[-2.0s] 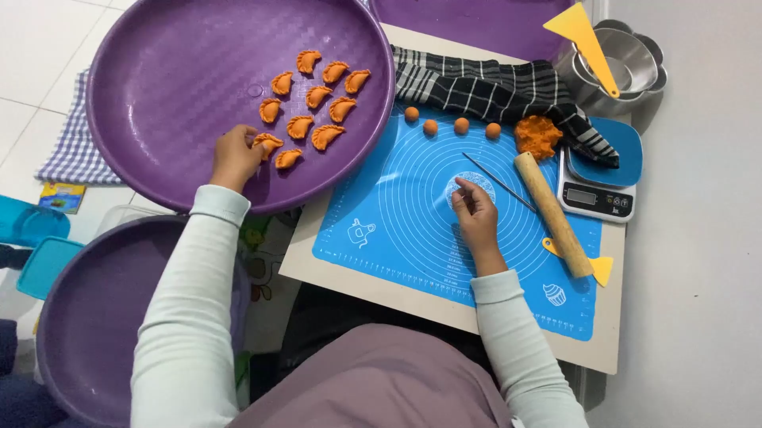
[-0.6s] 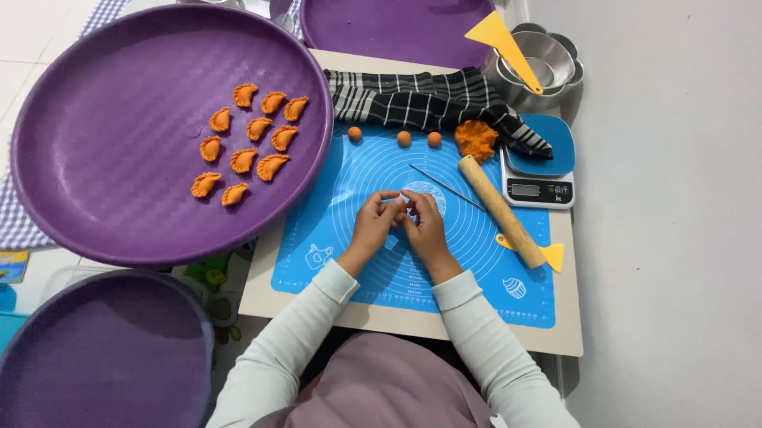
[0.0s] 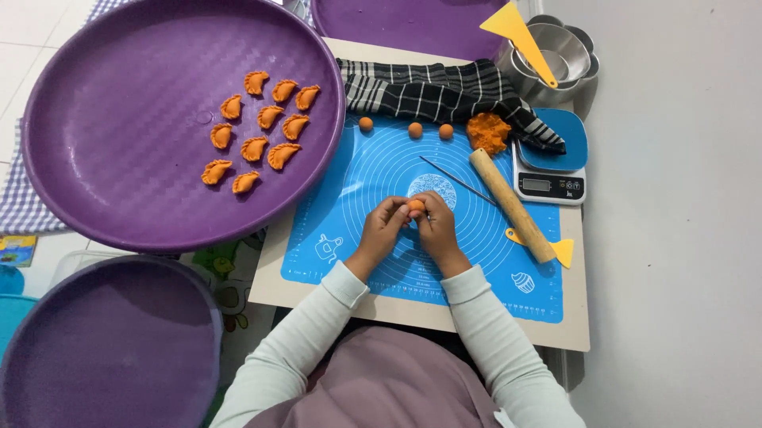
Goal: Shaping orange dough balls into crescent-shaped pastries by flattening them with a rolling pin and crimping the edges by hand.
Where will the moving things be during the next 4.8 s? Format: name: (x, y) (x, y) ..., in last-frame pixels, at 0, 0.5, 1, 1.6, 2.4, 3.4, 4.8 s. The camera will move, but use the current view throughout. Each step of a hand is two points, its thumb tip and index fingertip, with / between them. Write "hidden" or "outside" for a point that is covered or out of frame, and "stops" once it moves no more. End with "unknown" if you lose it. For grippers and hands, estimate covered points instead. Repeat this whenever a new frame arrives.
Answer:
small orange dough ball: (416, 208) (403, 206) (408, 208) (414, 211) (415, 206) (405, 212) (395, 205)
left hand: (406, 206)/(413, 200) (402, 203)/(401, 182) (412, 207)/(410, 198) (416, 220)/(413, 198) (407, 203)/(415, 194) (405, 203)/(413, 200) (400, 207)/(401, 216)
right hand: (408, 210)/(407, 203) (407, 207)/(398, 185) (403, 213)/(403, 187) (416, 196)/(402, 197) (409, 203)/(401, 199) (393, 219)/(396, 202) (396, 223)/(391, 193)

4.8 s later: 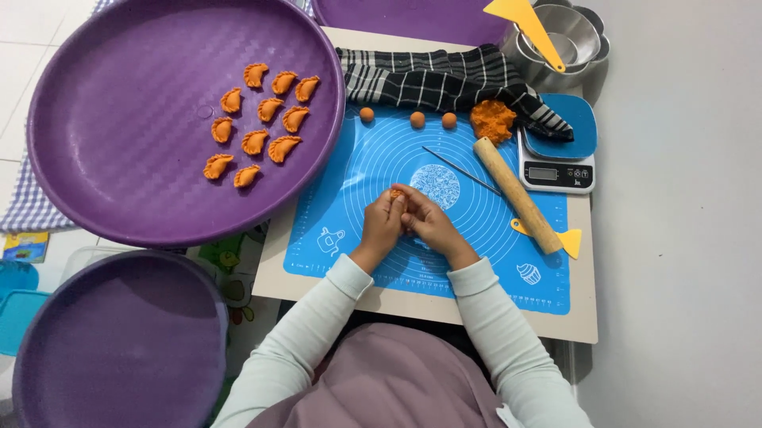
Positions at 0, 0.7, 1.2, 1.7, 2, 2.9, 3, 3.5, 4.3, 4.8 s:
small orange dough ball: (396, 196) (415, 204) (402, 200) (401, 200) (411, 199) (401, 198) (399, 195) (402, 195) (404, 193) (417, 196)
black and white plaid cloth: (443, 81) (443, 81) (443, 81) (443, 81) (443, 81) (443, 81) (442, 79) (433, 77) (440, 101) (440, 101)
left hand: (402, 198)/(403, 207) (418, 206)/(425, 192) (410, 202)/(412, 193) (400, 199)/(412, 201) (407, 203)/(422, 202) (407, 197)/(412, 194) (403, 193)/(409, 192) (406, 195)/(412, 188) (402, 191)/(411, 184) (407, 198)/(424, 194)
right hand: (398, 214)/(393, 184) (419, 192)/(408, 198) (409, 205)/(395, 178) (402, 206)/(404, 181) (414, 197)/(401, 192) (447, 110)/(443, 101) (448, 87)/(449, 76) (450, 75)/(452, 74) (397, 208)/(398, 178) (411, 199)/(406, 193)

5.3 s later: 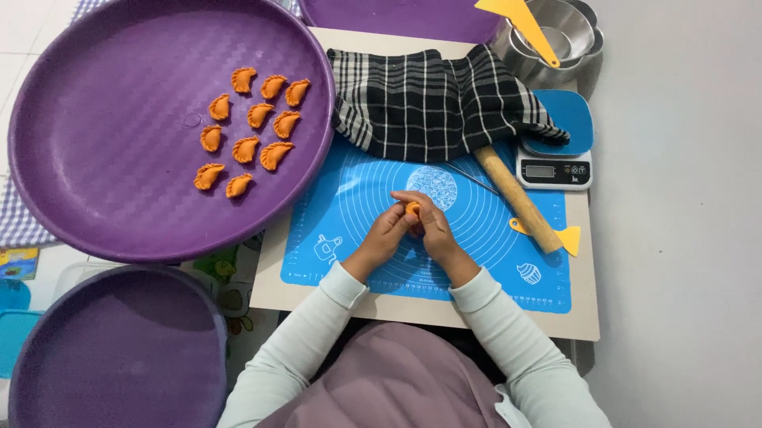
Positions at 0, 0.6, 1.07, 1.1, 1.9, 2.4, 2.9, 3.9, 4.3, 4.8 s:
left hand: (414, 214)/(424, 215) (405, 202)/(422, 206) (414, 217)/(420, 213) (414, 218)/(420, 215) (406, 210)/(423, 207) (416, 218)/(421, 210) (405, 208)/(412, 209) (420, 216)/(417, 204) (405, 210)/(411, 205) (398, 203)/(409, 209)
right hand: (426, 202)/(397, 193) (403, 219)/(400, 202) (417, 204)/(390, 202) (417, 204)/(390, 200) (419, 202)/(404, 197) (425, 196)/(389, 201) (394, 224)/(393, 187) (425, 202)/(391, 184) (404, 208)/(388, 185) (397, 216)/(389, 194)

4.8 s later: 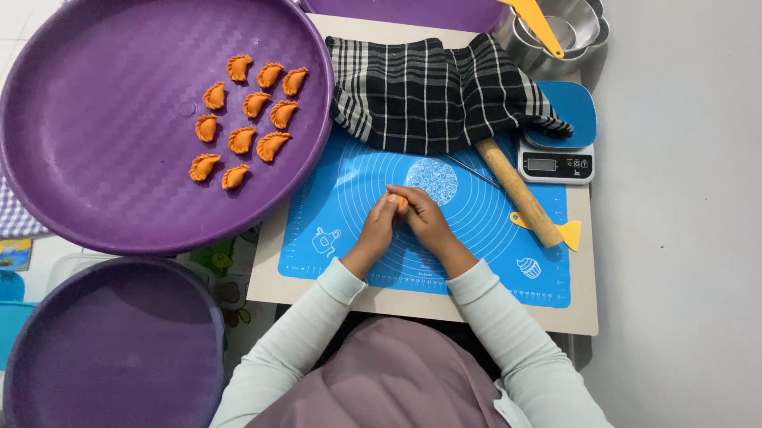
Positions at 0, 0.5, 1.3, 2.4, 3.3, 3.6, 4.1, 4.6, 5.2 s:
small orange dough ball: (399, 202) (405, 202) hidden hidden hidden (398, 200) (409, 203) (419, 201) (404, 200)
left hand: (397, 195)/(408, 202) (406, 205)/(413, 210) (408, 199)/(410, 215) (408, 204)/(421, 195) (399, 201)/(408, 190) (395, 197)/(408, 194) (410, 209)/(421, 196) (407, 206)/(420, 197) (408, 200)/(417, 191)
right hand: (395, 208)/(387, 186) (407, 184)/(394, 192) (410, 190)/(384, 193) (406, 192)/(396, 194) (394, 212)/(383, 183) (394, 213)/(414, 169) (403, 203)/(392, 193) (431, 188)/(408, 194) (406, 209)/(396, 173)

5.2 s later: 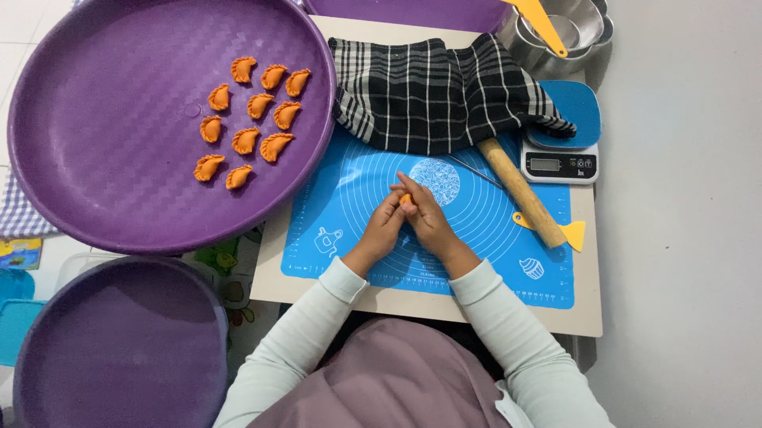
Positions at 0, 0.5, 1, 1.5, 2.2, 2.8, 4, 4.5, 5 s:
small orange dough ball: (406, 200) (404, 203) (415, 199) (410, 204) (403, 199) (409, 199) (435, 187) (437, 187) (442, 187)
left hand: (410, 200)/(419, 191) (402, 193)/(412, 200) (406, 200)/(426, 206) (411, 202)/(421, 195) (398, 189)/(408, 201) (406, 207)/(420, 194) (400, 196)/(411, 190) stops
right hand: (408, 208)/(398, 172) (390, 222)/(393, 182) (413, 204)/(403, 199) (421, 199)/(396, 180) (392, 216)/(403, 176) (404, 204)/(399, 185) (431, 187)/(426, 174) (430, 187)/(430, 180) (438, 184)/(433, 177)

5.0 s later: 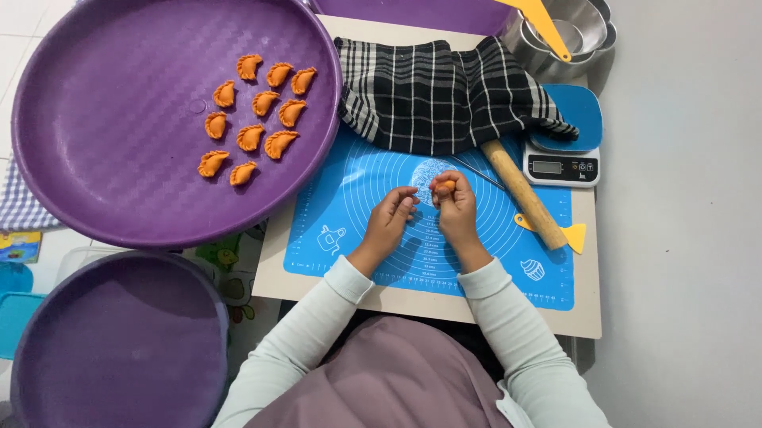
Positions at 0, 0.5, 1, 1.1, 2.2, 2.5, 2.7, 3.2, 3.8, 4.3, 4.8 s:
small orange dough ball: (445, 187) (419, 201) (406, 203) (405, 200) (426, 197) (411, 205) (398, 198) (407, 203) stops
left hand: (408, 197)/(416, 190) (409, 199)/(412, 181) (412, 201)/(417, 201) (411, 201)/(415, 204) (415, 204)/(411, 185) (418, 210)/(426, 193) (404, 198)/(409, 189) (404, 200)/(415, 183) (421, 211)/(420, 208) (416, 204)/(418, 200) (418, 211)/(399, 177)
right hand: (442, 184)/(437, 177) (419, 204)/(405, 181) (417, 208)/(401, 172) (410, 213)/(398, 176) (432, 194)/(417, 210) (417, 196)/(404, 217) (407, 205)/(390, 196) (403, 217)/(413, 188) (403, 206)/(400, 190) (397, 204)/(395, 186) (406, 202)/(398, 187)

